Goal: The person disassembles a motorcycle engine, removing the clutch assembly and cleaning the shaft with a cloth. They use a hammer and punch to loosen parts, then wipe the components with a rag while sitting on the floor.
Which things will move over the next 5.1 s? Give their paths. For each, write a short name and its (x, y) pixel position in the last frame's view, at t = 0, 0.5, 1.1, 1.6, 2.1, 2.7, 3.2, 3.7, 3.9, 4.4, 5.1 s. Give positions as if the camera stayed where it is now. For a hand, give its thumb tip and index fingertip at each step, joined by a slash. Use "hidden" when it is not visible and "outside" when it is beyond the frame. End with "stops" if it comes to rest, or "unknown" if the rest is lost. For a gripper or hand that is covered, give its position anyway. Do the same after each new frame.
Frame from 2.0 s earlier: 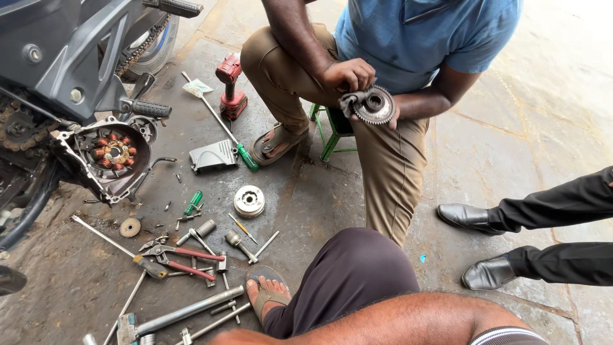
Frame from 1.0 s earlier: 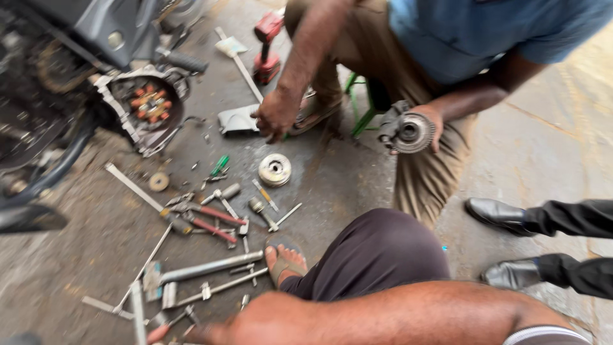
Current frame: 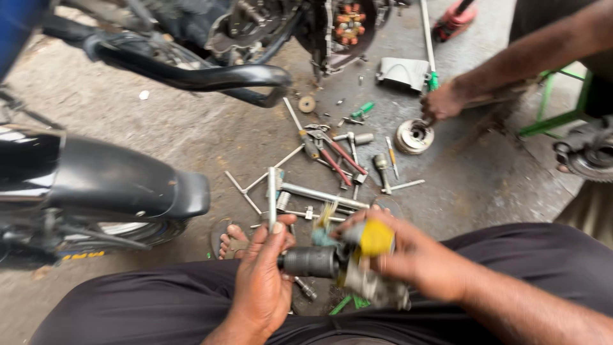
black cylindrical puller with sliding steel T-bar: (302, 261) (320, 248) (353, 197) (321, 246) (303, 259) (285, 249) (334, 250) (278, 251) (237, 231) (247, 265) (312, 268)
yellow and off-white rag: (368, 257) (360, 267) (385, 229) (353, 267) (364, 243) (368, 297) (339, 266) (410, 222) (362, 238) (379, 248) (369, 323)
left hand: (278, 230)/(291, 223) (308, 241)/(320, 236) (329, 255)/(310, 224) (309, 249)/(320, 231) (325, 277)/(320, 263) (297, 262)/(280, 221) (321, 295)/(315, 251) (295, 263)/(289, 240) (255, 244)/(246, 215) (257, 292)/(264, 259) (317, 283)/(315, 235)
right hand: (368, 270)/(339, 232) (339, 260)/(336, 239) (375, 211)/(361, 190) (343, 274)/(329, 235) (361, 260)/(340, 201) (367, 306)/(332, 269) (374, 276)/(336, 237) (407, 205)/(391, 204) (362, 263)/(362, 246) (378, 272)/(351, 211) (396, 343)/(346, 308)

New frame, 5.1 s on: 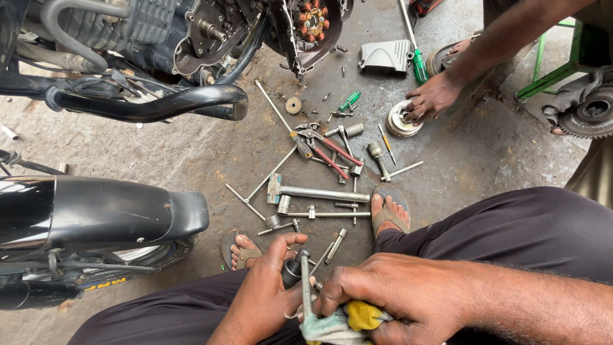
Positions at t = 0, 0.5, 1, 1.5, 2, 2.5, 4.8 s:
black cylindrical puller with sliding steel T-bar: (297, 272) (306, 270) (308, 281) (289, 274) (305, 264) (309, 271) hidden
yellow and off-white rag: (349, 322) (378, 253) (378, 257) (373, 254) (364, 282) (362, 267) hidden
left hand: (312, 285)/(304, 238) (321, 286)/(315, 244) (328, 306)/(331, 261) (284, 262)/(301, 231) (314, 276)/(305, 236) (334, 277)/(327, 273) unknown
right hand: (378, 338)/(324, 310) (392, 253)/(354, 206) (370, 272)/(345, 234) (368, 270)/(356, 237) (377, 298)/(324, 262) (369, 285)/(332, 253) outside

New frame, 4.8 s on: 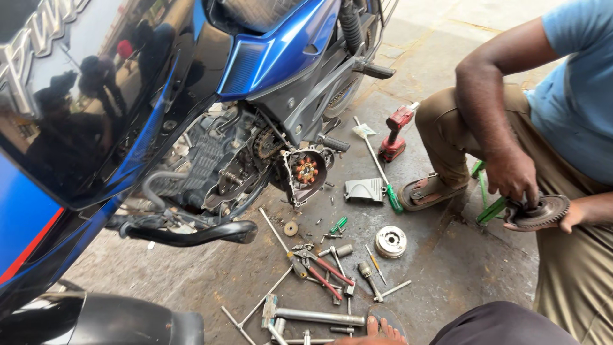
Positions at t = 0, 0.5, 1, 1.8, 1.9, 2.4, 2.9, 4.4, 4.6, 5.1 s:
black cylindrical puller with sliding steel T-bar: hidden hidden outside outside outside outside outside (329, 331) (358, 285) (336, 317)
yellow and off-white rag: hidden hidden outside outside outside outside outside outside outside (220, 307)
right hand: (542, 212)/(538, 212) outside/(330, 336) outside outside outside outside outside (319, 342)/(315, 323) (354, 287)/(351, 277) (355, 251)/(353, 250)

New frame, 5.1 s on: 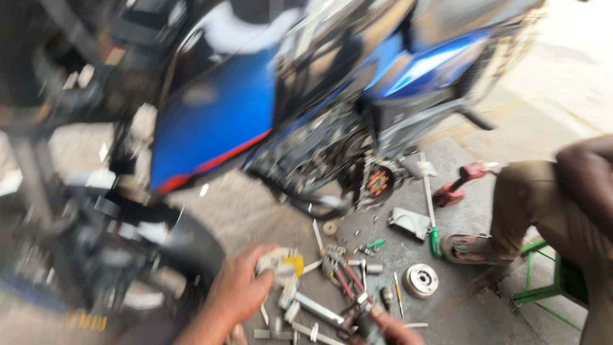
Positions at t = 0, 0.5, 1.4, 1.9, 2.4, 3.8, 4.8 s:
black cylindrical puller with sliding steel T-bar: (366, 324) (387, 283) (408, 272) (418, 280) (428, 280) (417, 285) (403, 311)
yellow and off-white rag: (282, 266) hidden hidden hidden (286, 297) (294, 296) (303, 301)
left hand: (267, 271)/(275, 246) (313, 270)/(322, 254) (421, 291)/(431, 273) (388, 291)/(399, 270) (270, 300)/(282, 274) (286, 299)/(291, 270) (291, 307)/(298, 279)
right hand: (406, 273)/(402, 272) (404, 257)/(410, 256) (403, 250)/(415, 247) (412, 253)/(423, 250) (408, 278)/(417, 274) (411, 289)/(403, 282) (416, 299)/(384, 307)

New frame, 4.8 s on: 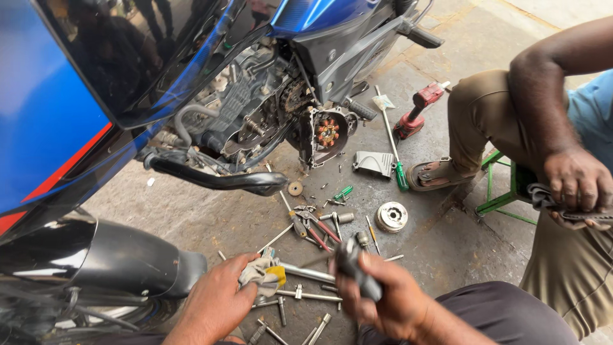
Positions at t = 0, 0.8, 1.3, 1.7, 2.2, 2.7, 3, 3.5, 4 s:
black cylindrical puller with sliding steel T-bar: (354, 268) (385, 243) (369, 245) (352, 263) (353, 269) (354, 276) (348, 276) (348, 276) (341, 276)
yellow and off-white rag: (263, 276) (261, 279) (273, 289) (288, 304) (289, 316) (289, 317) (285, 321) (284, 317) (287, 332)
left hand: (251, 286)/(255, 255) (249, 289)/(255, 258) (276, 287)/(272, 272) (294, 305)/(286, 307) (290, 315)/(286, 312) (288, 317)/(288, 313) (288, 321)/(280, 322) (289, 315)/(277, 312) (292, 336)/(283, 330)
right hand: (364, 253)/(336, 268) (365, 248)/(368, 237) (357, 253)/(376, 234) (332, 280)/(346, 257) (336, 286)/(348, 263) (343, 301)/(341, 278) (336, 299)/(338, 276) (339, 301)/(337, 280) (331, 297)/(337, 278)

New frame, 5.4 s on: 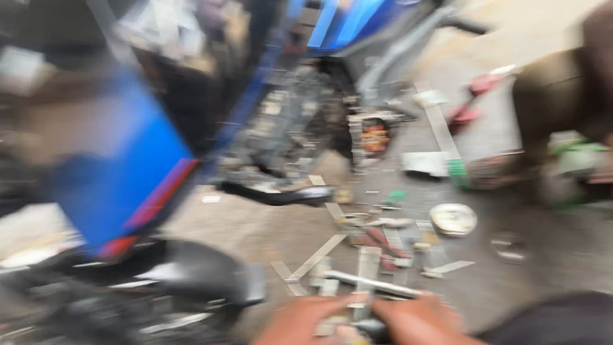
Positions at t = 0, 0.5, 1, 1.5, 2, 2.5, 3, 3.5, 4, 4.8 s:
black cylindrical puller with sliding steel T-bar: (366, 316) (397, 273) (428, 246) (391, 320) (391, 338) (398, 288) outside (392, 292) (374, 332) (376, 330)
yellow and off-white rag: (335, 334) (306, 300) (317, 301) (320, 312) (339, 335) outside outside outside (329, 343) outside
left hand: (343, 334)/(356, 297) (299, 299)/(309, 268) (308, 299)/(314, 270) (313, 305)/(323, 275) (333, 333)/(348, 281) outside/(371, 338) (333, 344)/(360, 298) outside (322, 336)/(346, 293) outside/(369, 324)
right hand: (393, 332)/(372, 308) (398, 291)/(402, 264) (415, 270)/(424, 249) (395, 343)/(389, 316) outside (395, 312)/(402, 288) outside/(390, 338) (391, 311)/(393, 283) outside/(381, 327) outside/(378, 322)

